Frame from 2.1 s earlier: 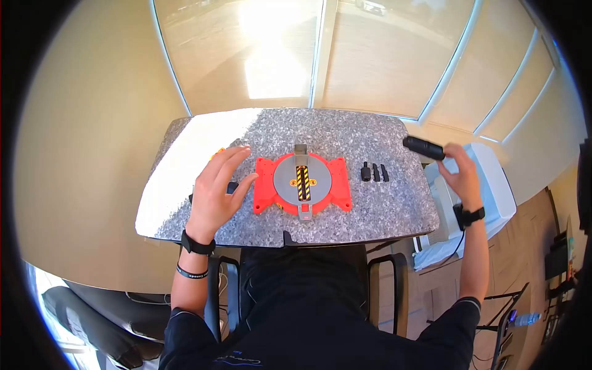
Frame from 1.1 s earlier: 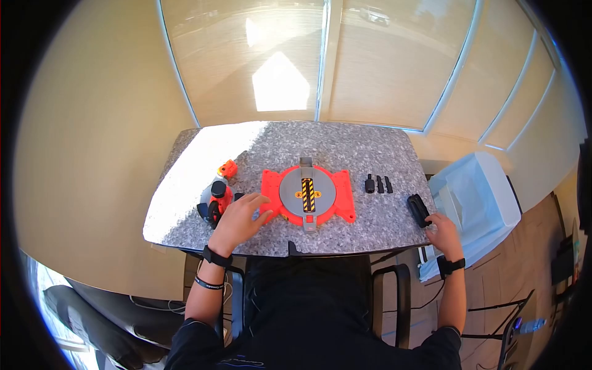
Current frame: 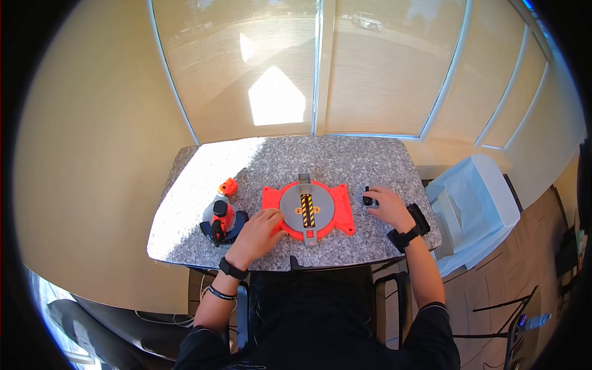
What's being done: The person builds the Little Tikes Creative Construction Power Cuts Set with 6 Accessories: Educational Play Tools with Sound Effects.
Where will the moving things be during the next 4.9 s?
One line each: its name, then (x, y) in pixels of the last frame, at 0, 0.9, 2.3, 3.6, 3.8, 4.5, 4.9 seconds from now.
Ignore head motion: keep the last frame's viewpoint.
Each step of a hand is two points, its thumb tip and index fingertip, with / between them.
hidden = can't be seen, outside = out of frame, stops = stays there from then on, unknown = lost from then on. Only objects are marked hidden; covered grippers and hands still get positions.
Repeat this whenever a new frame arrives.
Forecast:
black threaded knob: (367, 199) (356, 220) (311, 259) (311, 258) (311, 257) (314, 252) (322, 244)
left hand: (283, 231)/(283, 215) (286, 237)/(286, 220) (293, 243)/(300, 218) unknown
right hand: (369, 209)/(365, 194) (361, 228)/(359, 212) (315, 267)/(311, 254) (321, 267)/(304, 261) (320, 266)/(305, 261) (325, 262)/(313, 256) (326, 255)/(321, 247)

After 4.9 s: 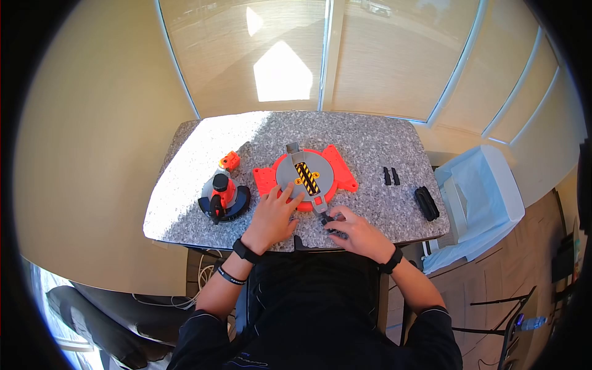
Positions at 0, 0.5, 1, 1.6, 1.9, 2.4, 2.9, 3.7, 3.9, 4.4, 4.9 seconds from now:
right hand: (333, 235)/(328, 226) (330, 232)/(332, 214) (324, 229)/(334, 215) (327, 222)/(333, 213) (322, 227)/(332, 212) (325, 222)/(332, 210) (323, 226)/(332, 209) (323, 224)/(332, 210) (325, 222)/(334, 211) (321, 224)/(334, 212) (326, 222)/(334, 213)

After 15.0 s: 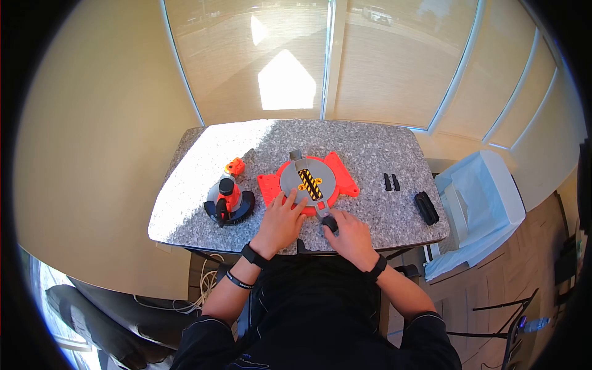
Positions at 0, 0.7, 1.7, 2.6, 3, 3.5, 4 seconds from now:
right hand: (326, 226)/(332, 210) (325, 228)/(331, 213) (325, 229)/(336, 220) (325, 228)/(337, 222) (325, 221)/(338, 212) (343, 196)/(346, 179) (345, 192)/(344, 173)

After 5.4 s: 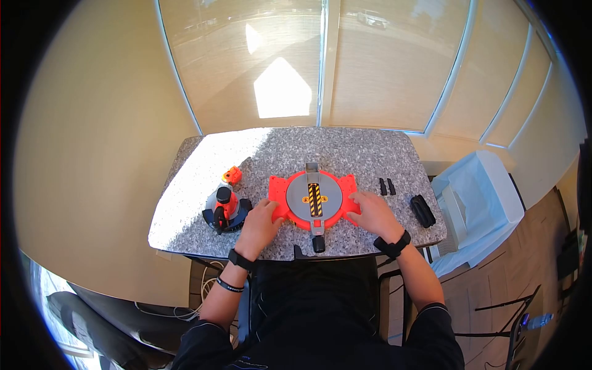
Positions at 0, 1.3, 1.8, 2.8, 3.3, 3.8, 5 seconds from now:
thin black plastic fence piece: (391, 187) (392, 185) (393, 183) (360, 182) (343, 188) (339, 188) (338, 189)
right hand: (350, 211)/(353, 197) (391, 187)/(398, 180) (392, 186)/(398, 182) (369, 183)/(367, 179) (355, 186)/(351, 183) (351, 186)/(347, 183) (353, 185)/(346, 184)

